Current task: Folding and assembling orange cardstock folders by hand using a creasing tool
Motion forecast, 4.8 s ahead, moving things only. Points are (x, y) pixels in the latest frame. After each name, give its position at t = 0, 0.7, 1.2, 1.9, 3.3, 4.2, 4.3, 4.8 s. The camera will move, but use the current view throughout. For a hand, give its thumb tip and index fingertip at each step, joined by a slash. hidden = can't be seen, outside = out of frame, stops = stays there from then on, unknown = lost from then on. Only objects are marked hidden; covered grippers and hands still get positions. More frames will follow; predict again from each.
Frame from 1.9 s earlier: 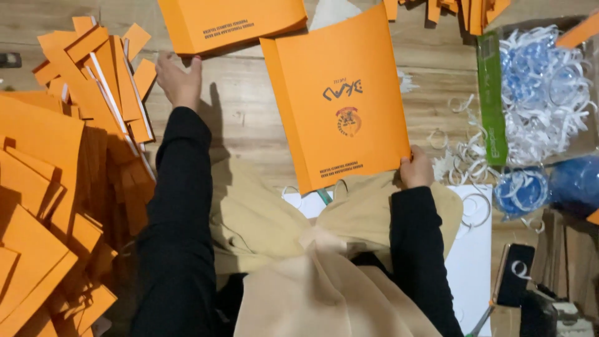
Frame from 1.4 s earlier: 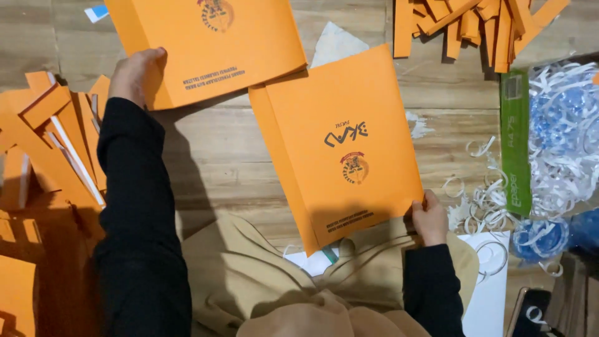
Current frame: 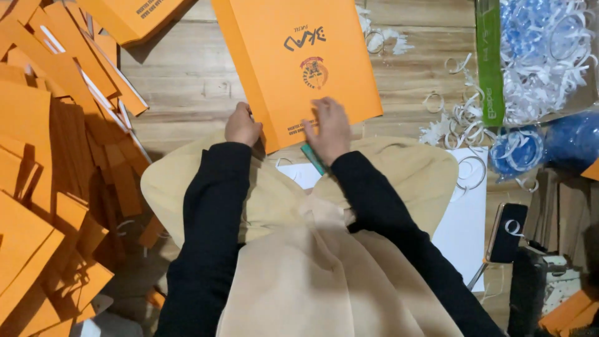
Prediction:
orange printed cardstock folder: (301, 66) (285, 62) (349, 41) (336, 63) (343, 73) stops
narrow orange cardstock strip: hidden hidden hidden (133, 48) (315, 117) (317, 122) stops
small green creasing tool: (313, 158) (313, 158) (313, 158) (315, 157) (393, 132) stops
left hand: (260, 123)/(250, 110) (241, 125)/(238, 111) (159, 91)/(136, 84) (176, 97)/(173, 99) (289, 132)/(283, 126) (293, 129)/(289, 124) stops
right hand: (306, 118)/(316, 100) (327, 98)/(330, 91) (430, 82)/(456, 68) (309, 138)/(321, 121) (302, 149)/(297, 143) (301, 143)/(301, 138) (293, 147)/(294, 144) (292, 142)/(296, 142)

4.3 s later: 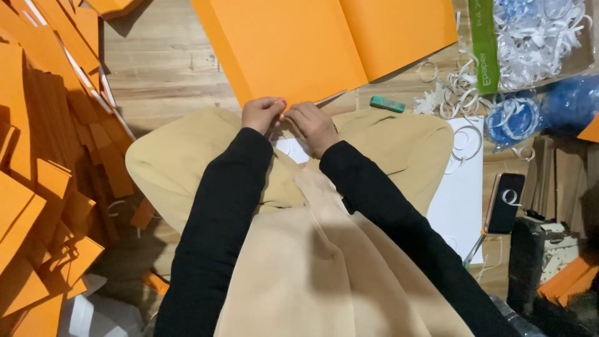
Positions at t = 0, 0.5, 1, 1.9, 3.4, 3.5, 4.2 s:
narrow orange cardstock strip: (309, 99) (308, 99) (308, 99) (303, 76) (297, 100) (300, 103) (302, 101)
left hand: (286, 104)/(283, 101) (286, 102)/(285, 101) (288, 101)/(288, 101) (266, 94)/(268, 93) (258, 108)/(263, 91) (262, 114)/(273, 103) (280, 112)/(276, 109)
right hand: (285, 119)/(286, 117) (284, 114)/(288, 115) (288, 115)/(289, 115) (428, 55)/(425, 55) (311, 98)/(313, 93) stops

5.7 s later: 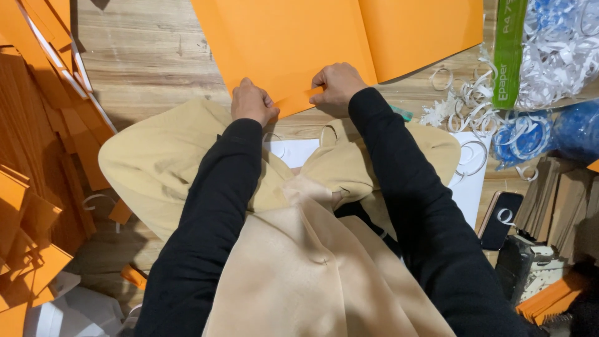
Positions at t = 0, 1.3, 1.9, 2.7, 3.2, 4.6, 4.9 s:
narrow orange cardstock strip: (297, 102) (305, 98) (311, 101) (317, 97) (317, 95) (310, 94) (317, 91)
left hand: (274, 113)/(269, 113) (292, 115)/(302, 105) (301, 116)/(311, 105) (302, 113)/(310, 102) (302, 114)/(311, 102) stops
right hand: (313, 101)/(311, 94) (313, 99)/(317, 92) (311, 97)/(319, 87) (329, 100)/(339, 90) (327, 100)/(338, 88) (325, 95)/(334, 79) (341, 91)/(344, 77)

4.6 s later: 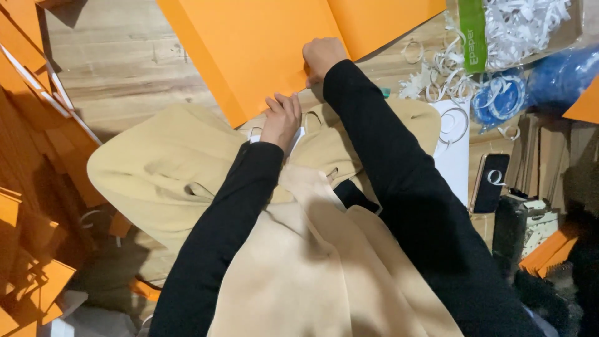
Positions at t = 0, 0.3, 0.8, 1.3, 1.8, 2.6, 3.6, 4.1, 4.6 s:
orange printed cardstock folder: (304, 37) (304, 37) (304, 37) (304, 37) (304, 37) (304, 37) (314, 1) outside outside
small green creasing tool: (385, 93) hidden hidden hidden (287, 95) (290, 98) hidden (373, 96) (373, 96)
left hand: (285, 114)/(294, 95) (285, 111)/(294, 96) (284, 110)/(294, 94) (275, 100)/(276, 101) (256, 101)/(258, 96) (255, 100)/(258, 94) (209, 76)/(195, 40) outside (118, 50)/(114, 17)
right hand: (307, 86)/(313, 69) (322, 80)/(323, 66) (324, 77)/(327, 61) (343, 81)/(354, 60) (296, 106)/(293, 94) (300, 105)/(294, 95) (338, 33)/outside unknown

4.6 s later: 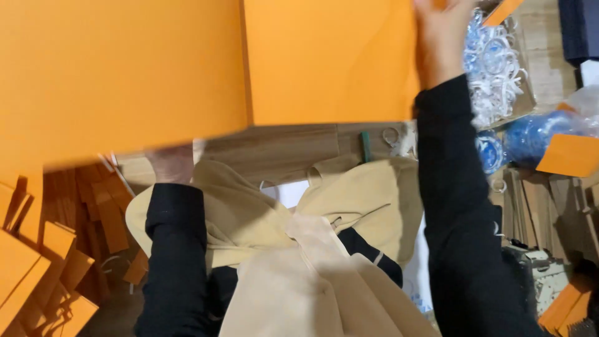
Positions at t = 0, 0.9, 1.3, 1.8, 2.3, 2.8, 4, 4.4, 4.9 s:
orange printed cardstock folder: (239, 66) (295, 81) (249, 95) (264, 103) stops
narrow orange cardstock strip: hidden hidden hidden hidden hidden (190, 89) (303, 150) stops
left hand: (167, 117)/(167, 95) (226, 115)/(248, 123) (86, 112)/(83, 107) (99, 127)/(89, 120) (84, 121)/(78, 122) (173, 110)/(170, 110) (274, 156)/(273, 158) stops
right hand: (404, 12)/outside (294, 63)/(267, 62) (240, 167)/(232, 140) (252, 171)/(247, 143) (254, 172)/(248, 144) (262, 162)/(259, 137) (275, 163)/(279, 162) (279, 162)/(282, 160) (283, 159)/(285, 162)

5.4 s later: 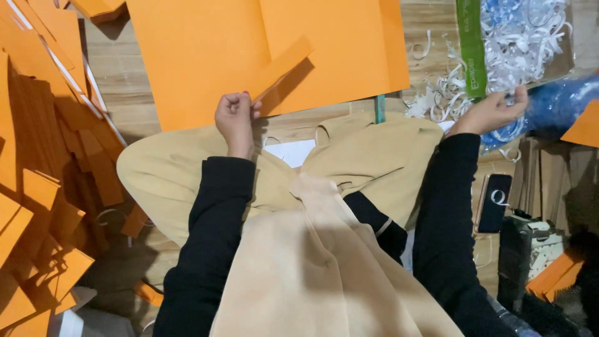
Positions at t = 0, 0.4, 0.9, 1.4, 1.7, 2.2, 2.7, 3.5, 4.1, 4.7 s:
orange printed cardstock folder: (270, 54) (270, 54) (269, 45) (315, 29) stops
narrow orange cardstock strip: (279, 69) (324, 94) (417, 42) (320, 93) (326, 79) (326, 92) (329, 92) (324, 97) stops
left hand: (246, 93)/(244, 100) (301, 120)/(299, 120) (298, 116)/(300, 87) (304, 100)/(295, 92) (296, 88)/(284, 95) (299, 99)/(282, 105) (300, 103)/(292, 102) (302, 102)/(283, 108) stops
right hand: (497, 93)/(511, 86) (320, 99)/(317, 88) (409, 71)/(415, 55) (346, 94)/(345, 84) (371, 102)/(399, 85) (395, 84)/(396, 78) (359, 91)/(368, 95) (355, 95)/(373, 97) stops

